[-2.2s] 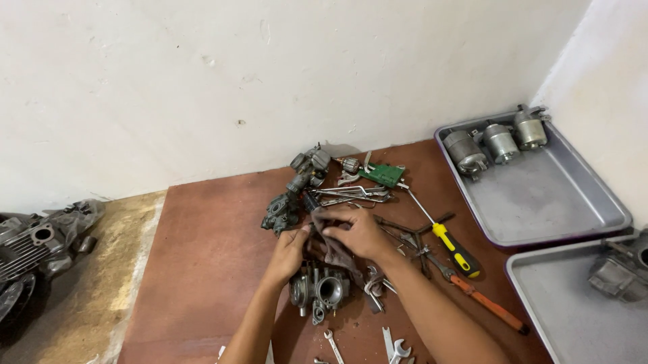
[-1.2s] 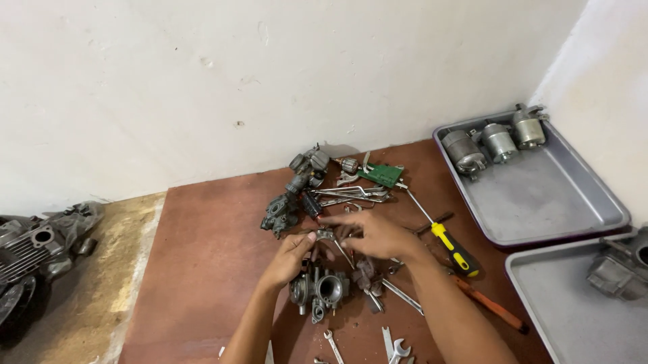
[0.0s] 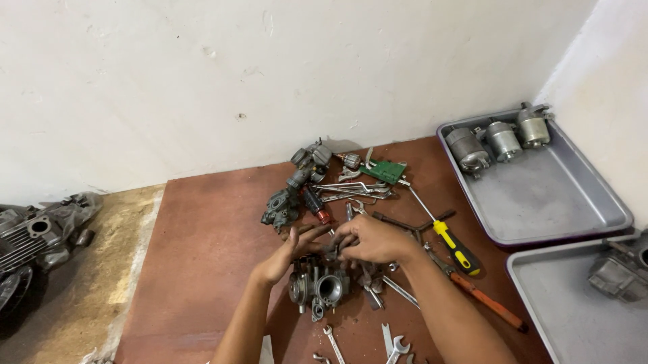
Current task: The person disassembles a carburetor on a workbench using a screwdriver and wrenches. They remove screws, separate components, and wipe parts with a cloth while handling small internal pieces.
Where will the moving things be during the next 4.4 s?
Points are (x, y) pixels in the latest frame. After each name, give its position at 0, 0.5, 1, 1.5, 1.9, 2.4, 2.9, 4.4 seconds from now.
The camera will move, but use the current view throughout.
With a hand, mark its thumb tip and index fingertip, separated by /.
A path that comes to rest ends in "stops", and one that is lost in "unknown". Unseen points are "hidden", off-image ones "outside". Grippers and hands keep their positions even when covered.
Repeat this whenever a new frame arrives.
small metal bracket: (334, 246) (325, 252) (325, 248) (317, 255) hidden hidden hidden hidden
left hand: (295, 228)/(327, 226) (295, 227)/(325, 227) (292, 226)/(325, 226) (292, 222)/(319, 216) (297, 223)/(327, 216) (294, 220)/(325, 215) (292, 224)/(323, 221) (297, 225)/(329, 222)
right hand: (344, 257)/(333, 249) (330, 251)/(328, 252) (329, 243)/(329, 246) (322, 260)/(319, 256) (315, 264)/(312, 262) (315, 265)/(310, 261) (313, 268)/(310, 264) (325, 273)/(316, 266)

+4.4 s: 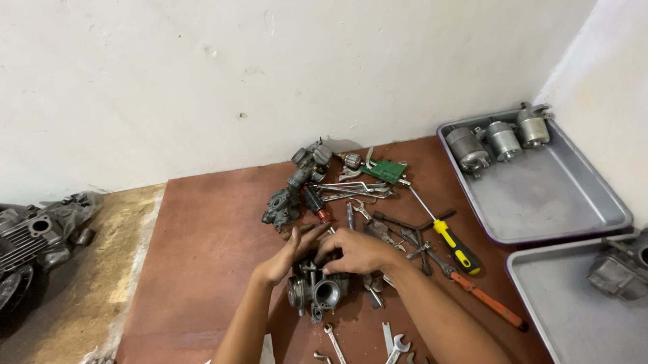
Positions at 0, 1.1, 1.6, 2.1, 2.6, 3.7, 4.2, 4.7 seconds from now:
grey metal carburetor with round intake: (317, 288) (313, 298) stops
left hand: (296, 225)/(328, 221) (294, 226)/(321, 226) (300, 231)/(324, 233) (311, 232)/(333, 236) stops
right hand: (324, 272)/(314, 265) (316, 290)/(323, 280) (322, 293)/(324, 282) (325, 291)/(322, 284) (322, 299)/(320, 287) (329, 282)/(320, 289) (329, 292)/(318, 291) (319, 302)/(318, 294)

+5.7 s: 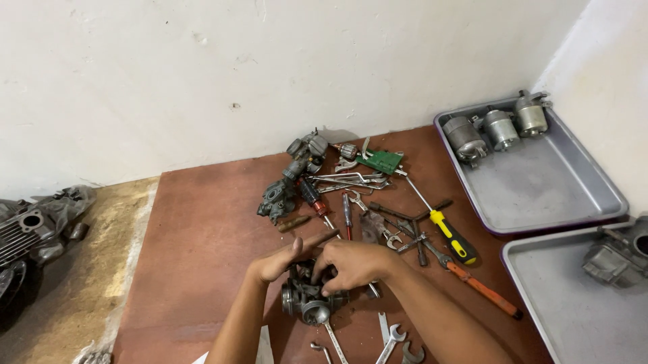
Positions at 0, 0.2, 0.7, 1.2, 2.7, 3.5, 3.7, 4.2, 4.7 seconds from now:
grey metal carburetor with round intake: (310, 296) (310, 296) (312, 295) (310, 293) (297, 257) (299, 253) stops
left hand: (314, 232)/(336, 236) (313, 232)/(331, 234) (312, 232)/(331, 234) (300, 236)/(331, 228) (260, 211)/(296, 198) (305, 252)/(308, 223) (301, 247)/(305, 221) stops
right hand: (327, 295)/(321, 287) (323, 298)/(319, 289) (324, 287)/(319, 284) (339, 313)/(333, 285) (315, 281)/(312, 234) (315, 279)/(310, 231) (320, 257)/(317, 225) (321, 296)/(324, 298) (320, 295)/(322, 295)

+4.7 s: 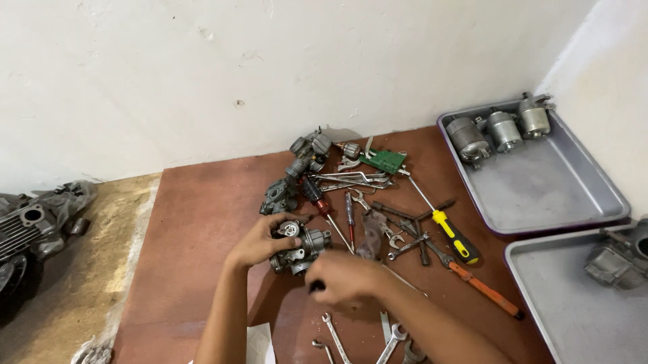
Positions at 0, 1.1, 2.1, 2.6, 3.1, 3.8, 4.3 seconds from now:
left hand: (299, 245)/(304, 222) (303, 239)/(306, 224) (302, 236)/(306, 231) (301, 235)/(304, 231) (300, 232)/(304, 228) (298, 238)/(300, 232) (286, 241)/(291, 234)
right hand: (322, 293)/(324, 293) (314, 252)/(308, 249) (320, 251)/(314, 248) (348, 287)/(347, 282) (375, 230)/(375, 225) (378, 232)/(380, 226) (379, 231)/(371, 224)

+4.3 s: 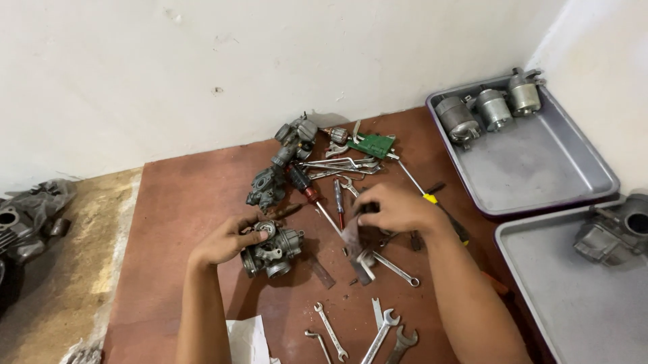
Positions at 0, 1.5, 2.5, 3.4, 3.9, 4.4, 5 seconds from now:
dirty brown cloth: (354, 236) (380, 186) stops
right hand: (363, 223)/(355, 216) (335, 257)/(333, 250) (287, 255)/(284, 256) (284, 259)/(280, 253) (281, 263)/(284, 257) stops

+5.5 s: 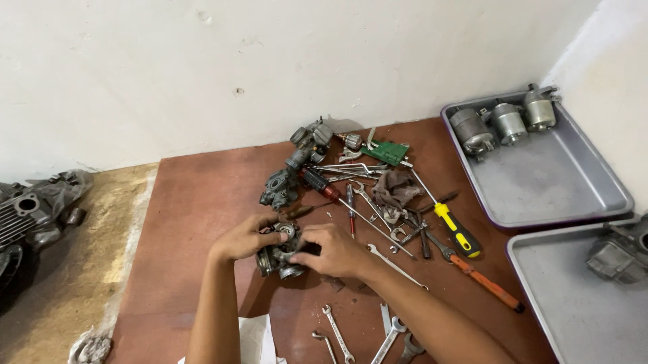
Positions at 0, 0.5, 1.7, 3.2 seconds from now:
left hand: (285, 240)/(292, 227) (280, 245)/(288, 231) (282, 255)/(290, 232) (280, 253)/(287, 231)

